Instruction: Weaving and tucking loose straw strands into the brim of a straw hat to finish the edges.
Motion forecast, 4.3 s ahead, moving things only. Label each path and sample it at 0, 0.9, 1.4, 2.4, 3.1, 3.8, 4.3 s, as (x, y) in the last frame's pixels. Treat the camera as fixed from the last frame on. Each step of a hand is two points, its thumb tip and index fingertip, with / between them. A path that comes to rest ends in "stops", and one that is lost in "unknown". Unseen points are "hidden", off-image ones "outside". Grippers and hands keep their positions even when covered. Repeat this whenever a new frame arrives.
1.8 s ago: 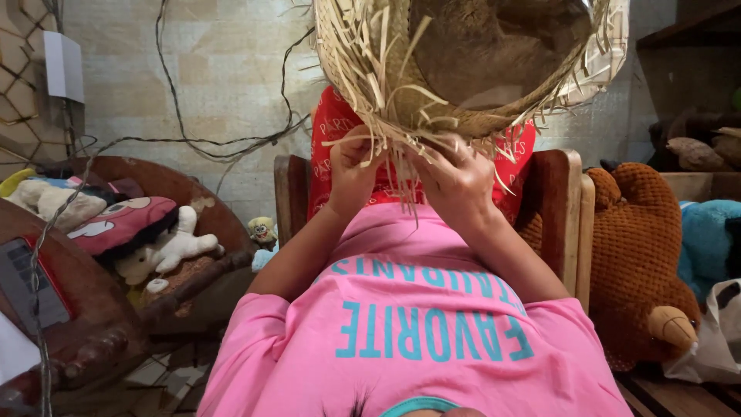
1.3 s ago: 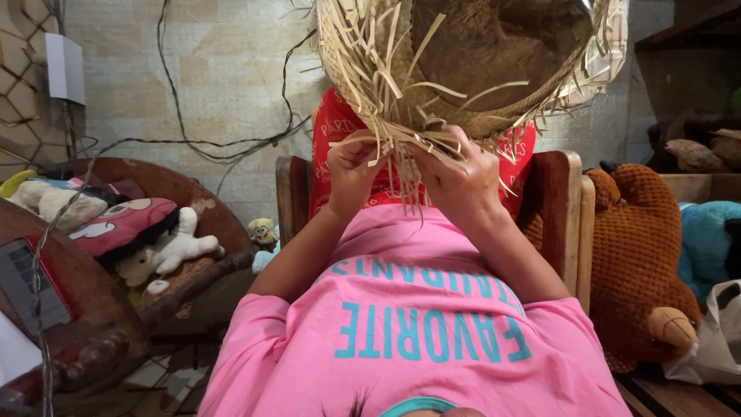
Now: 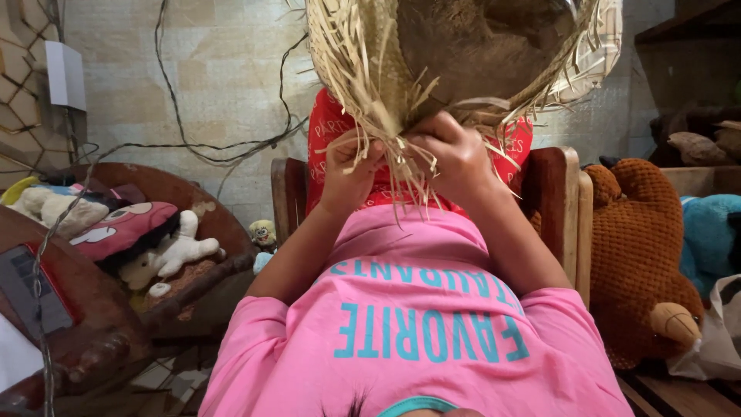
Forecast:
small purple-handled weaving tool: hidden hidden hidden hidden hidden (459, 152) (483, 143)
left hand: (385, 147)/(381, 136) (367, 159)/(366, 153) (372, 155)/(374, 156) (380, 145)/(375, 137) (380, 136)/(379, 141) (378, 134)/(380, 139) (400, 143)/(386, 136)
right hand: (412, 147)/(406, 148) (419, 151)/(406, 149) (409, 154)/(401, 146) (403, 152)/(399, 147) (406, 153)/(398, 154) (453, 159)/(425, 151) (480, 152)/(447, 139)

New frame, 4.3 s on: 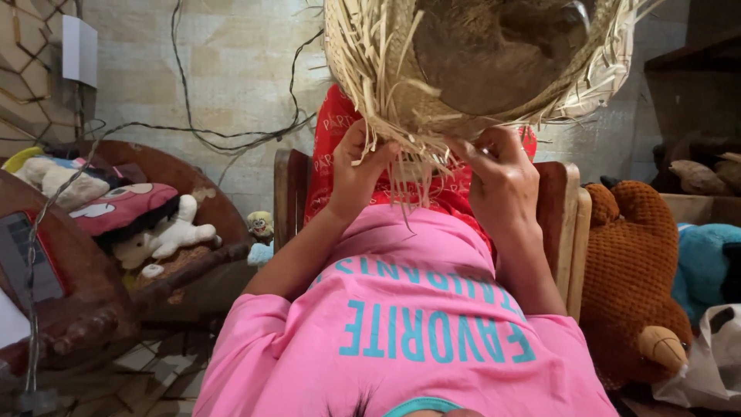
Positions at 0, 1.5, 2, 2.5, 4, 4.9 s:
left hand: (404, 143)/(391, 135) (384, 143)/(382, 137) (387, 140)/(385, 138) (368, 157)/(365, 150) (382, 148)/(378, 145) (372, 127)/(376, 134)
right hand: (482, 159)/(451, 144) (411, 152)/(394, 149) (412, 149)/(399, 148) (404, 150)/(396, 149) (402, 150)/(399, 145) (409, 159)/(395, 146)

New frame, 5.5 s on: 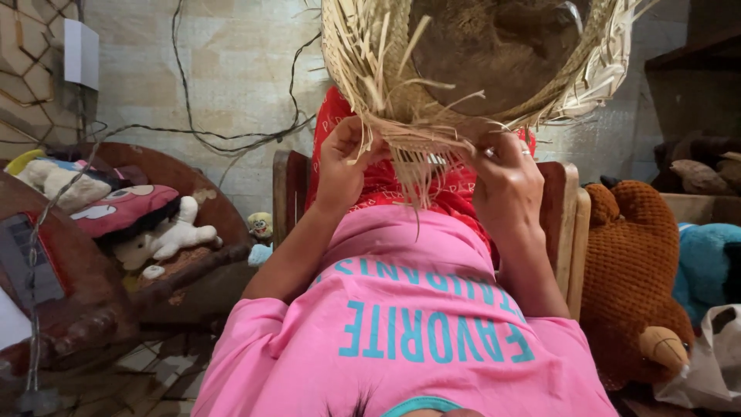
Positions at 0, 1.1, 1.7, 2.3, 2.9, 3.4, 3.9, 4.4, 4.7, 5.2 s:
small purple-handled weaving tool: (487, 152) hidden (430, 157) hidden hidden hidden hidden hidden hidden hidden
left hand: (380, 132)/(373, 128) (389, 132)/(382, 154) (389, 133)/(387, 154) (386, 136)/(384, 148) (396, 139)/(392, 152) (398, 138)/(396, 150) (384, 138)/(384, 136) stops
right hand: (479, 159)/(460, 151) (423, 153)/(414, 156) (412, 145)/(407, 151) (406, 147)/(396, 150) (403, 147)/(404, 154) (415, 144)/(410, 149) (412, 152)/(408, 157) (411, 149)/(410, 150) (415, 147)/(414, 154) (414, 145)/(414, 157)

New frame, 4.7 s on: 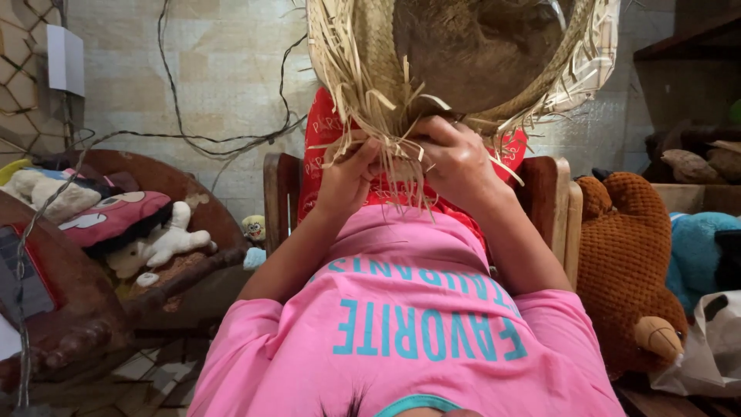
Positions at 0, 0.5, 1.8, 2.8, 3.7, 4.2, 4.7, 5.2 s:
left hand: (377, 140)/(375, 138) (376, 140)/(374, 137) (386, 145)/(376, 138) (371, 155)/(373, 151) (378, 147)/(377, 150) (369, 148)/(369, 152) (380, 144)/(376, 146) (370, 139)/(368, 136)

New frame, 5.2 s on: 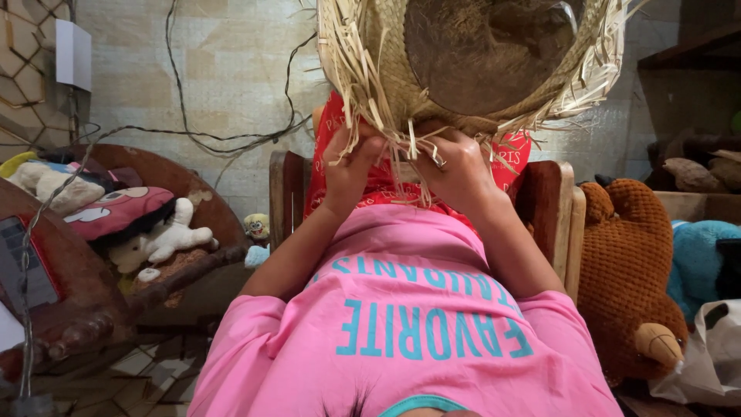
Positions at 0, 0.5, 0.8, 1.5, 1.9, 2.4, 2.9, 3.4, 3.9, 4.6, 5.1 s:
woven straw hat: (475, 60) (474, 62) (477, 60) (492, 24) (482, 30) (473, 38) (474, 64) (469, 63) (470, 60) (472, 61) (477, 61)
small purple-handled weaving tool: (440, 163) hidden hidden hidden (511, 176) hidden hidden hidden hidden hidden hidden
left hand: (380, 139)/(377, 136) (377, 135)/(377, 132) (381, 133)/(377, 136) (402, 137)/(390, 135) (395, 139)/(386, 137) (384, 145)/(383, 150) (376, 140)/(378, 144) (380, 139)/(380, 140) (386, 143)/(384, 143) (382, 145)/(382, 145) (387, 162)/(395, 159)
right hand: (414, 153)/(414, 146) (436, 161)/(425, 162) (488, 157)/(460, 143) (483, 170)/(464, 161) (516, 194)/(512, 185) (408, 262)/(394, 259) (392, 233)/(384, 233) (415, 153)/(406, 153) (413, 154)/(402, 151) (407, 150)/(396, 149) (404, 153)/(398, 148)

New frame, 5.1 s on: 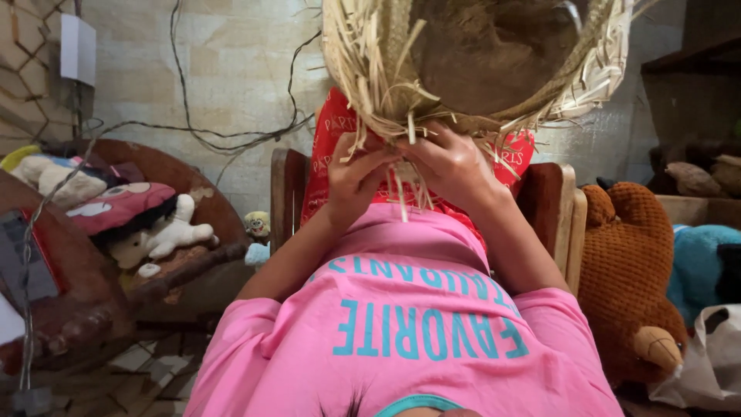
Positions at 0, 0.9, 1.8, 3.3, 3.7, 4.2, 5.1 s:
left hand: (388, 158)/(395, 155) (381, 152)/(381, 145) (374, 132)/(370, 125) (409, 158)/(402, 152) (393, 136)/(390, 146) (389, 137)/(385, 144) (403, 140)/(395, 139)
right hand: (405, 150)/(399, 144) (406, 148)/(402, 146) (406, 149)/(400, 145) (453, 243)/(425, 248) (433, 157)/(431, 163) (422, 147)/(416, 146) (421, 146)/(416, 143)

